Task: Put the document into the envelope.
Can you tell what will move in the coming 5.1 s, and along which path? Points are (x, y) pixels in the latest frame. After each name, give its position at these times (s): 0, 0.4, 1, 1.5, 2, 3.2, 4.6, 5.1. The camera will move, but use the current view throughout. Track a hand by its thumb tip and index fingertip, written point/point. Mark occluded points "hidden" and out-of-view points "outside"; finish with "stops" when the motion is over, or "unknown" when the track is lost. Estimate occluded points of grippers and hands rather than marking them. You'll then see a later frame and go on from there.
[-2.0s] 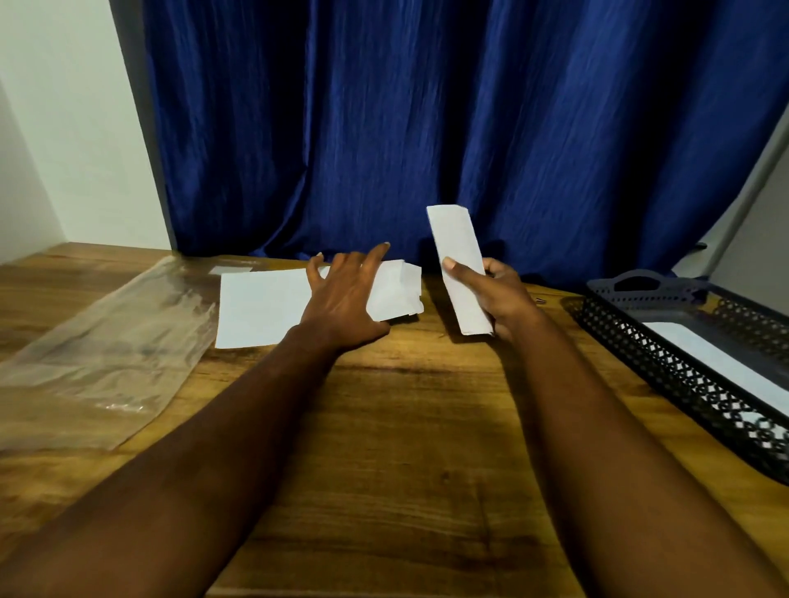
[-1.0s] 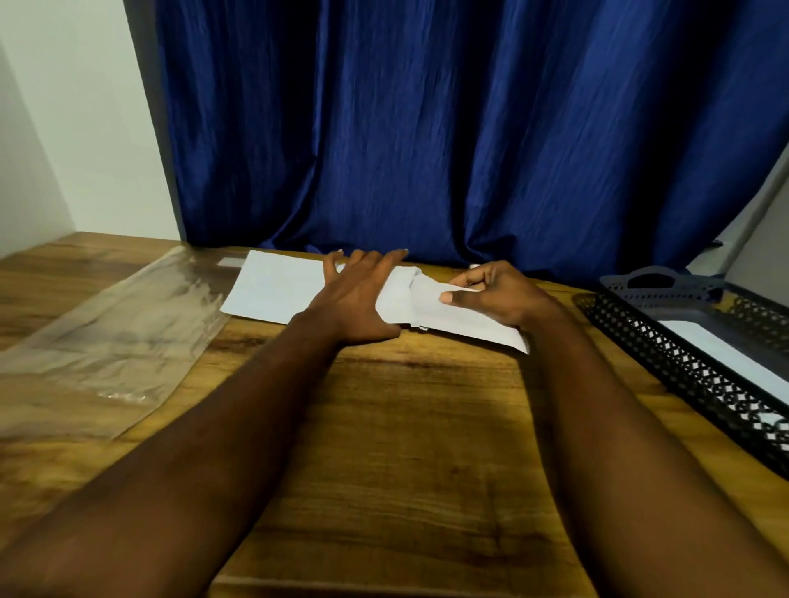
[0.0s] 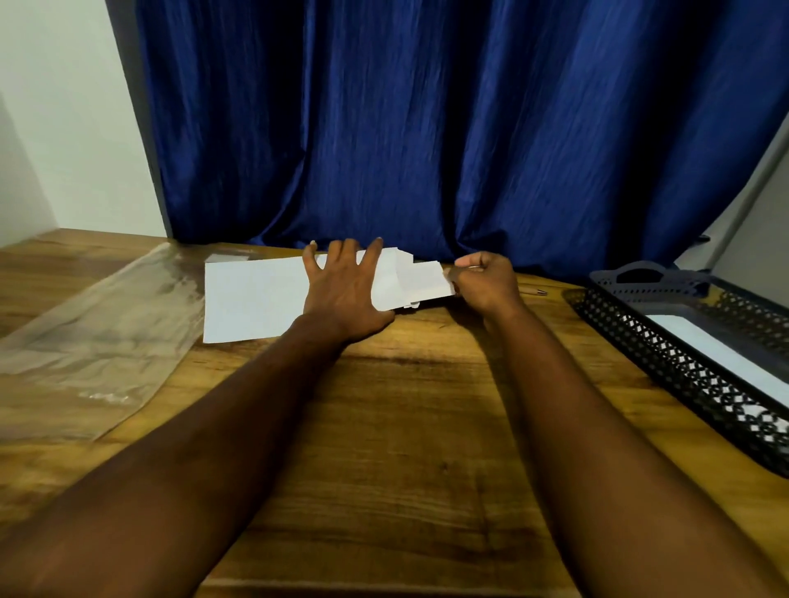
white envelope: (302, 295) (307, 297) (324, 310) (326, 312) (322, 313) (324, 313) (363, 298) (366, 313)
left hand: (397, 310)/(378, 236) (403, 310)/(382, 236) (429, 327)/(405, 261) (404, 311)/(406, 296) (403, 311)/(407, 293) (406, 312)/(404, 293) (411, 304)/(412, 304) (437, 321)/(429, 308)
right hand: (447, 270)/(455, 264) (414, 285)/(415, 270) (418, 299)/(437, 278) (417, 300)/(424, 280) (411, 311)/(425, 285) (423, 336)/(421, 306) (457, 303)/(438, 305) (454, 313)/(445, 308)

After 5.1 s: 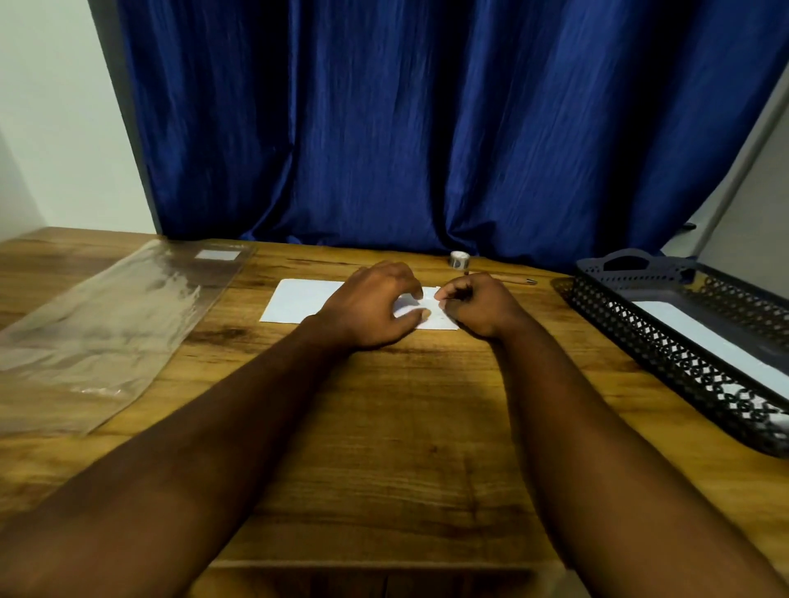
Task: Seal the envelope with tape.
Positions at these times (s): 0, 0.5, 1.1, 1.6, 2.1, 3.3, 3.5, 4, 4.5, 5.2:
small tape roll: (459, 260) (459, 260) (456, 254) (447, 256) (392, 249) (393, 256) (394, 257) (395, 258) (395, 262) (398, 266)
left hand: (428, 311)/(419, 298) (422, 312)/(417, 292) (432, 293)/(418, 297) (429, 292)/(413, 292) (396, 254)/(385, 247) (385, 273)/(388, 258) (390, 277)/(393, 259) (393, 263)/(397, 256) (393, 262)/(399, 259) (393, 269)/(405, 262)
right hand: (445, 303)/(436, 298) (444, 300)/(438, 305) (449, 270)/(464, 257) (445, 263)/(453, 260) (398, 273)/(400, 254) (390, 270)/(401, 252) (392, 274)/(402, 255) (401, 275)/(405, 252) (410, 263)/(403, 259) (417, 268)/(412, 269)

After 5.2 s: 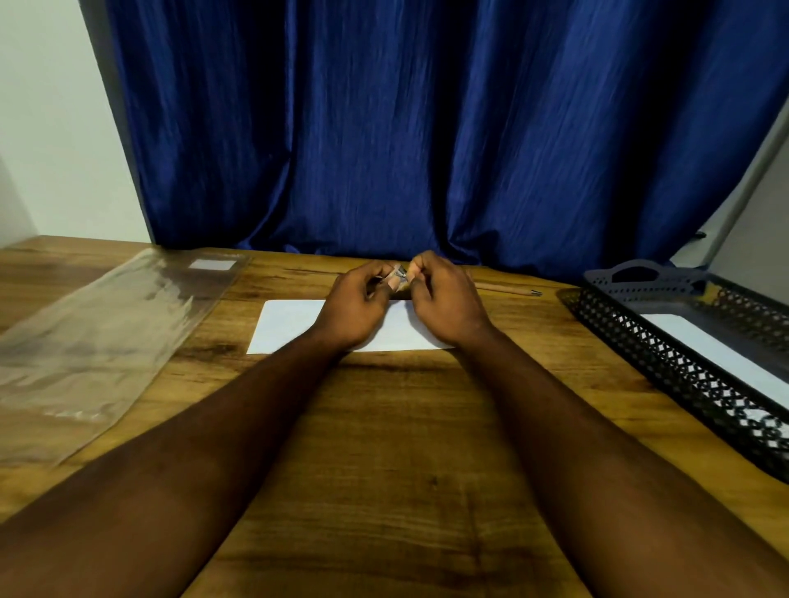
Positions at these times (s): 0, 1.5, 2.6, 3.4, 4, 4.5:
left hand: (392, 282)/(404, 274) (393, 278)/(399, 279) (403, 279)/(413, 282) (401, 276)/(416, 278) (409, 283)/(405, 290) (406, 283)/(404, 290)
right hand: (416, 280)/(411, 281) (409, 277)/(406, 274) (423, 272)/(415, 269) (432, 272)/(423, 272) stops

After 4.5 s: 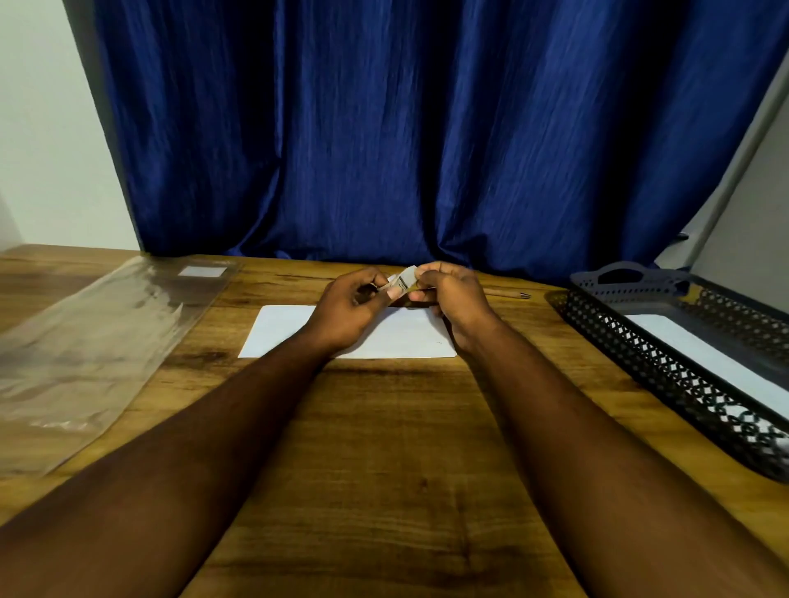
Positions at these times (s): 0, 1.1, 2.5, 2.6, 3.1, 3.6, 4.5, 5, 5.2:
small tape roll: (391, 287) (390, 289) (386, 292) (385, 286) (383, 283) (335, 286) (442, 272) (464, 270) (458, 270)
printed piece of tape: (407, 277) (409, 278) (404, 285) (403, 278) (402, 271) (442, 246) (483, 258) stops
left hand: (396, 288)/(394, 295) (394, 292)/(394, 298) (390, 295)/(389, 301) (390, 287)/(388, 293) (388, 274)/(387, 281) (352, 269)/(344, 267) (448, 267)/(448, 273) (458, 267)/(460, 275) (457, 271)/(453, 269)
right hand: (422, 277)/(412, 275) (427, 278)/(414, 270) (407, 283)/(400, 283) (405, 278)/(398, 278) (406, 271)/(398, 270) (437, 257)/(428, 250) (482, 259)/(479, 261) (476, 260)/(474, 266) (473, 259)/(474, 264)

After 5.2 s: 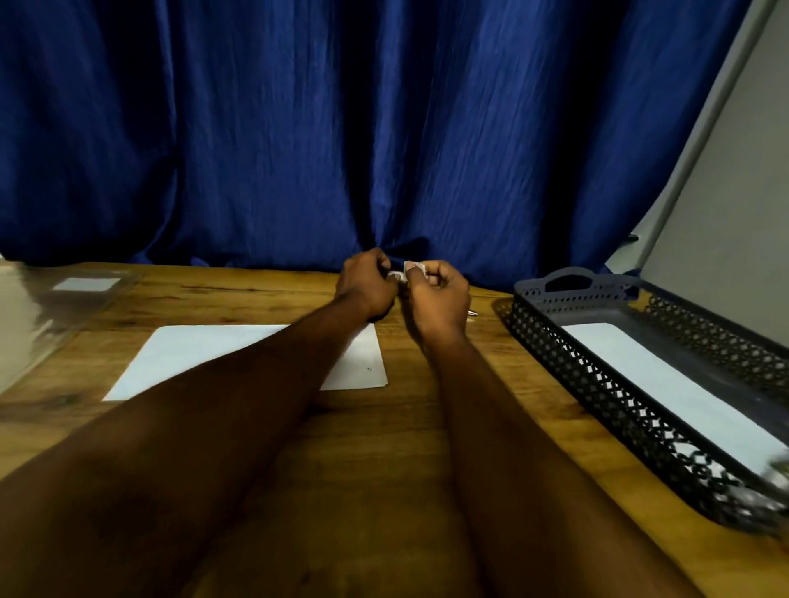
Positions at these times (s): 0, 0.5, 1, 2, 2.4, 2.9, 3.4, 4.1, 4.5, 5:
white envelope: (256, 358) (256, 358) (256, 358) (256, 358) (256, 358) (251, 360) (247, 357) (242, 347) stops
printed piece of tape: (414, 269) (383, 288) (345, 296) (356, 284) (362, 283) (364, 300) (358, 329) (353, 317) (355, 310) (355, 307)
left hand: (395, 278)/(390, 277) (356, 327)/(337, 321) (332, 296)/(338, 293) (344, 293)/(356, 288) (355, 312)/(358, 296) (355, 342)/(343, 313) (332, 318)/(341, 321) (329, 295)/(338, 299) (342, 291)/(340, 294) (344, 291)/(338, 293)
right hand: (408, 266)/(409, 272) (375, 290)/(379, 284) (342, 297)/(345, 283) (351, 277)/(346, 303) (365, 280)/(360, 297) (369, 303)/(365, 300) (363, 335)/(360, 329) (346, 319)/(358, 277) (348, 312)/(363, 275) (349, 308)/(361, 275)

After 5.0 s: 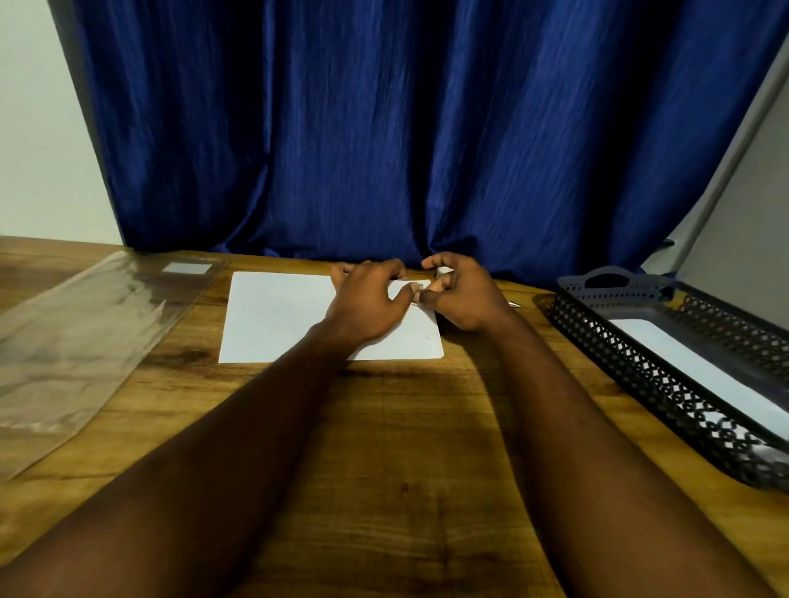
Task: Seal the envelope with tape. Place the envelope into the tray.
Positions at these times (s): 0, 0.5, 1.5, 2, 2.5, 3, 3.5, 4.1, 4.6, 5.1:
white envelope: (332, 318) (331, 315) (324, 315) (331, 316) (333, 318) (397, 275) (385, 289) (412, 296) (464, 266) (701, 273)
printed piece of tape: (419, 293) (417, 287) (413, 283) (419, 286) (418, 289) (431, 294) (443, 298) (465, 346) (500, 328) (742, 336)
left hand: (413, 279)/(406, 280) (406, 273)/(407, 277) (398, 258)/(400, 270) (417, 287)/(408, 272) (406, 296)/(403, 251) (377, 264)/(339, 251) (349, 280)/(305, 258) (384, 287)/(356, 243) (407, 260)/(399, 258) (605, 266)/(578, 274)
right hand: (414, 294)/(424, 266) (409, 291)/(421, 257) (416, 285)/(405, 280) (422, 279)/(414, 282) (415, 285)/(414, 282) (455, 266)/(455, 261) (448, 293)/(436, 279) (437, 298)/(433, 297) (491, 270)/(485, 267) (709, 274)/(703, 280)

